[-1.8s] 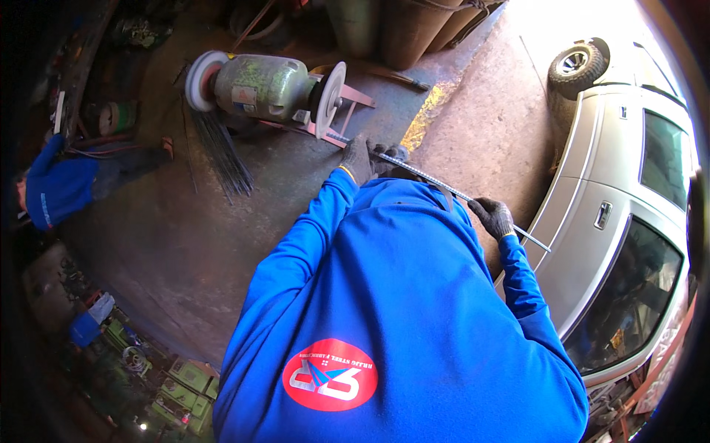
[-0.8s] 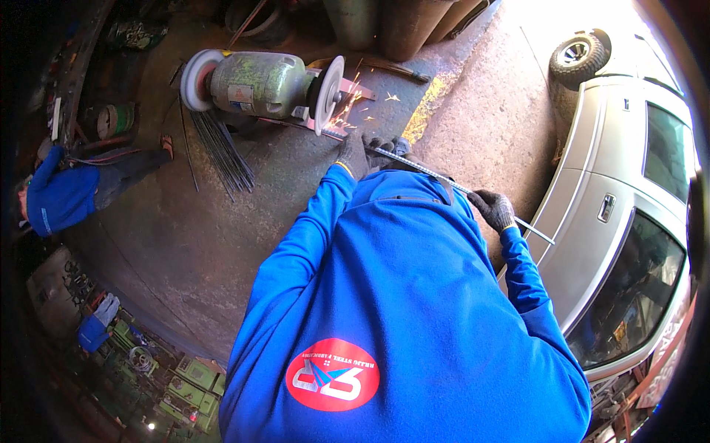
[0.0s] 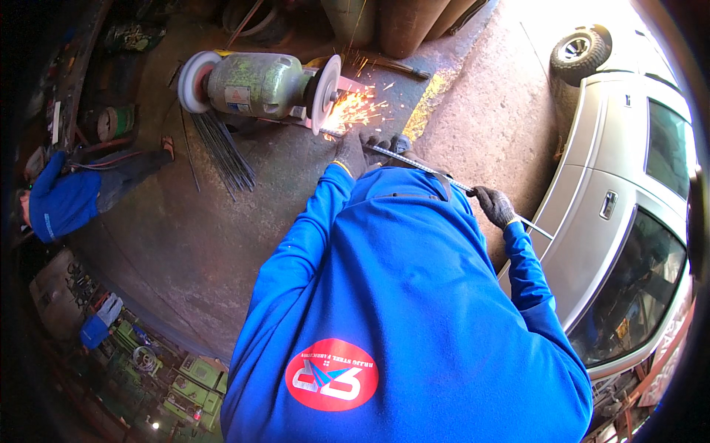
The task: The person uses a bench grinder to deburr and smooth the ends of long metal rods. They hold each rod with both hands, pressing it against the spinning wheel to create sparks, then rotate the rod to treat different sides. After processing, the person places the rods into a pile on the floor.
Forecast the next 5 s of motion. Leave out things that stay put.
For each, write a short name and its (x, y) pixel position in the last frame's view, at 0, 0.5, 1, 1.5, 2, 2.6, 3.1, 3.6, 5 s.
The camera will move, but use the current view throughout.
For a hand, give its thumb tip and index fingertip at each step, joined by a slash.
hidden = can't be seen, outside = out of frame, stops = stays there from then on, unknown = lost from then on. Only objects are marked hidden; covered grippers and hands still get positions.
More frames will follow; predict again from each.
ribbed steel rod: (436, 173) (437, 172) (439, 171) (441, 171) (445, 171) (447, 169) (446, 169) (447, 169) (452, 168)
right hand: (476, 191)/(472, 195) (475, 192)/(472, 194) (475, 193)/(474, 187) (475, 193)/(474, 185) (477, 191)/(479, 184) (479, 185)/(482, 178) (479, 184)/(490, 184) (472, 186)/(483, 190) (478, 181)/(484, 179)

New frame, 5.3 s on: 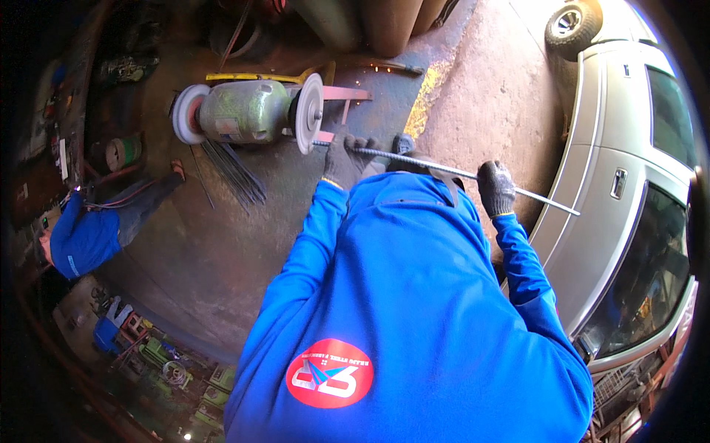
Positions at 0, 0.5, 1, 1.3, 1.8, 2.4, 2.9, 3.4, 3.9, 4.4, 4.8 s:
ribbed steel rod: (444, 167) (468, 170) (459, 172) (442, 183) (396, 233) (384, 250) (386, 252) (394, 258) (395, 257) (404, 255) (405, 258)
left hand: (345, 128)/(348, 145) (478, 167)/(478, 162) (475, 175)/(471, 161) (434, 152)/(422, 151) (351, 157)/(365, 169) (337, 153)/(346, 161) (333, 152)/(344, 162) (338, 149)/(346, 158) (338, 149)/(345, 157) (335, 147)/(346, 157) (340, 147)/(355, 159)
right hand: (482, 174)/(486, 173) (482, 188)/(484, 186) (465, 198)/(470, 195) (467, 243)/(469, 236) (428, 288)/(425, 281) (400, 278)/(394, 292) (398, 281)/(394, 286) (401, 279)/(404, 273) (401, 282)/(406, 271) (417, 275)/(421, 265) (407, 279)/(409, 275)

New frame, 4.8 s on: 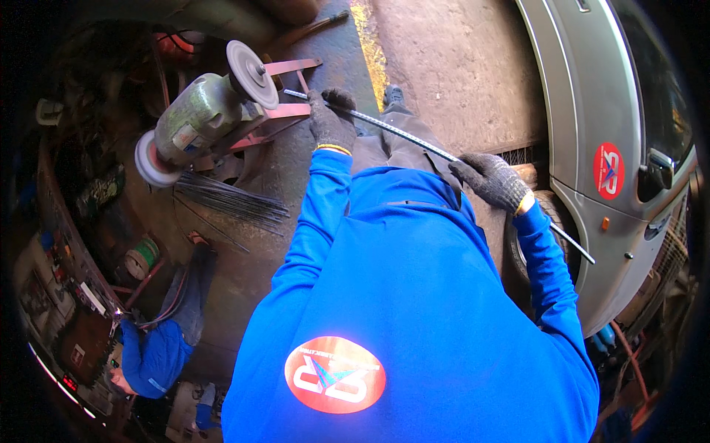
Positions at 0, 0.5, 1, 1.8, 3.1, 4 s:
ribbed steel rod: (440, 152) (437, 154) (437, 149) (426, 119) (379, 45) outside
left hand: (307, 94)/(327, 94) (298, 97)/(316, 98) (303, 94)/(315, 97) (400, 100)/(416, 97) outside unknown
right hand: (457, 168)/(457, 167) (454, 164)/(453, 165) (456, 164)/(459, 154) (483, 157)/(484, 154) (424, 88)/(418, 83) (439, 72)/(445, 72)

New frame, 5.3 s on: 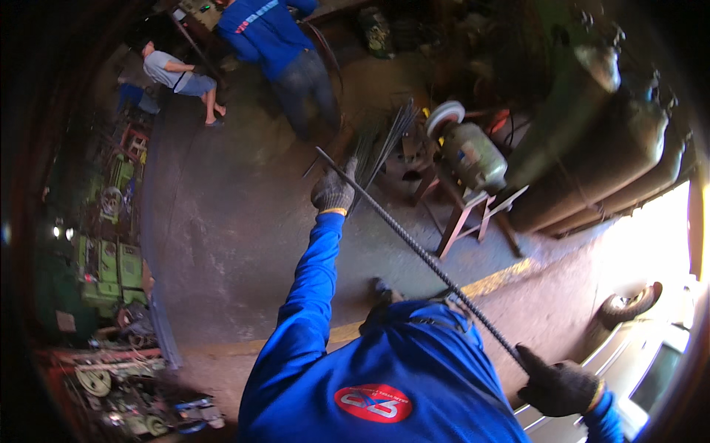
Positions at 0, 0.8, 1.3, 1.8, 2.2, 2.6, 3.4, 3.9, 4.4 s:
ribbed steel rod: (433, 266) (380, 269) (390, 222) (398, 224) (395, 175) (371, 149) (348, 143) (314, 244) (275, 209)
left hand: (355, 158)/(336, 169) (318, 201)/(313, 198) (317, 168)/(307, 164) (360, 126)/(338, 121) (375, 97)/(357, 93) (380, 92)/(373, 88) (352, 123)/(356, 115) (330, 175)/(330, 159) (318, 175)/(320, 167)
right hand: (522, 396)/(524, 350) (468, 365)/(471, 353) (444, 333)/(450, 329) (432, 348)/(438, 345) (414, 292)/(418, 290) (375, 243)/(382, 239) (321, 222)/(324, 238) (265, 319)/(266, 328) (234, 264)/(237, 278)

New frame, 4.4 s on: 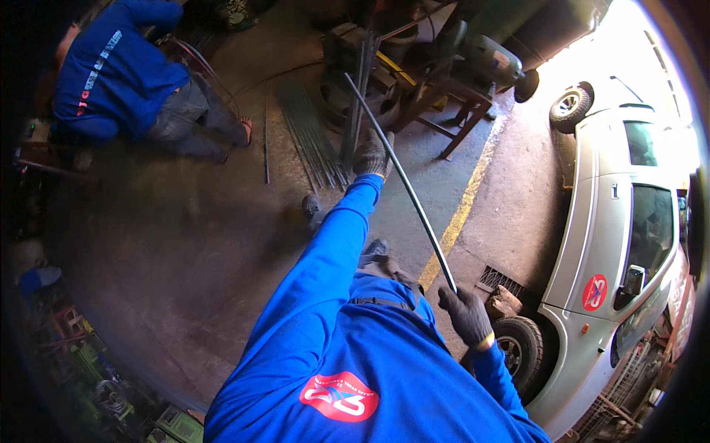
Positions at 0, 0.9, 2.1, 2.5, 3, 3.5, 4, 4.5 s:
ribbed steel rod: (415, 199) (372, 216) hidden hidden (372, 93) hidden hidden hidden
ribbed steel rod: hidden hidden hidden hidden hidden hidden (370, 77) (369, 122)
left hand: (400, 139)/(382, 132) (233, 234)/(233, 240) (261, 230)/(258, 228) (251, 183)/(254, 191) (270, 219)/(274, 226) (317, 242)/(326, 248) (310, 246)/(318, 246) (272, 252)/(279, 257)
right hand: (445, 291)/(444, 304) (393, 214)/(400, 216) (377, 182)/(384, 187) (392, 168)/(396, 174) (368, 97)/(374, 99) (376, 58)/(380, 52) (376, 66)/(385, 57) (374, 104)/(378, 105)

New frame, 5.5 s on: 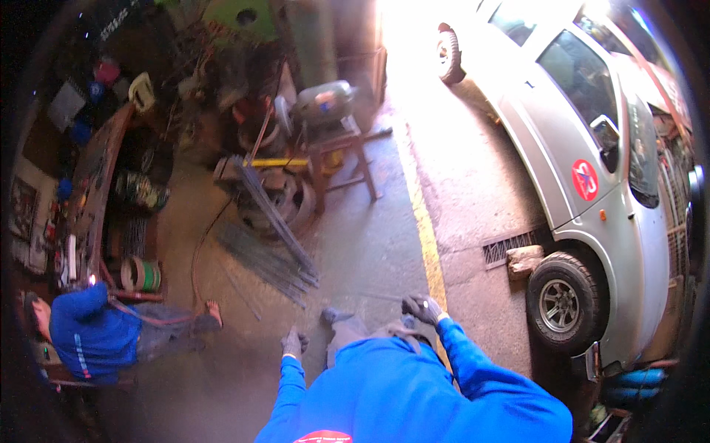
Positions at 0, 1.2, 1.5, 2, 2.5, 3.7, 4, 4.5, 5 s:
ribbed steel rod: (383, 297) (496, 169) (495, 160) (507, 174) (495, 148) (452, 114) (450, 108) (447, 102) (447, 102)
left hand: (295, 327)/(304, 334) (423, 201)/(418, 199) (481, 104)/(495, 125) (538, 107)/(545, 119) (506, 81)/(508, 87) (414, 103)/(422, 104) (409, 102)/(415, 100) (405, 103)/(412, 101) (404, 106)/(411, 105)
right hand: (405, 304)/(405, 305) (515, 205)/(512, 197) (515, 261)/(511, 264) (495, 248)/(493, 251) (516, 219)/(515, 221) (492, 115)/(495, 121) (484, 107)/(487, 110) (476, 99)/(479, 102) (473, 98)/(476, 102)

